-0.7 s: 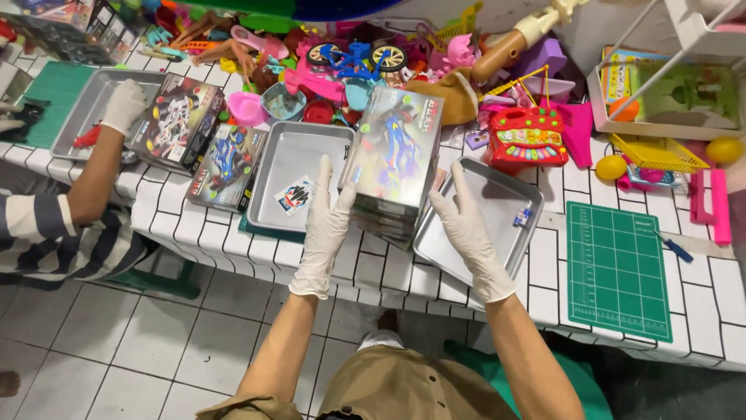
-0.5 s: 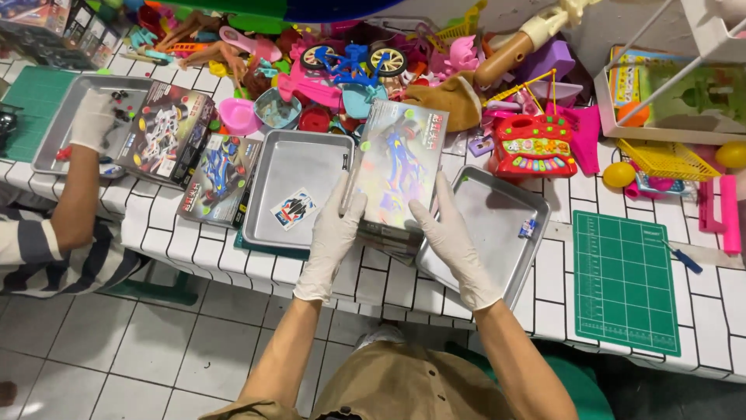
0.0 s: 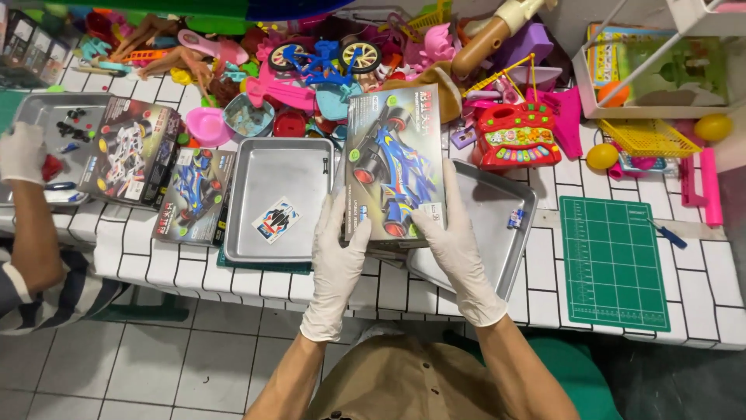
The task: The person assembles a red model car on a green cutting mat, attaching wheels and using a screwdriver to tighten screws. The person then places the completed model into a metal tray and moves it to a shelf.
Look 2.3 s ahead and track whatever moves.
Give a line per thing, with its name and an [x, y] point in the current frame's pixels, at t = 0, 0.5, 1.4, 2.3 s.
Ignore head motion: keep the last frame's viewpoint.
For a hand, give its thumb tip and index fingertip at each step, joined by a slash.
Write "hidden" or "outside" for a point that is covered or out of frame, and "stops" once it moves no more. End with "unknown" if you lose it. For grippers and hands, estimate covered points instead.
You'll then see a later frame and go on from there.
blue model race car kit box: [395, 165] [581, 188] [637, 246] [621, 258]
left hand: [371, 218]/[346, 182] [526, 243]/[513, 199] [583, 226]/[557, 206] [572, 254]/[554, 229]
right hand: [408, 214]/[447, 156] [585, 248]/[638, 202] [671, 258]/[641, 241] [648, 232]/[634, 225]

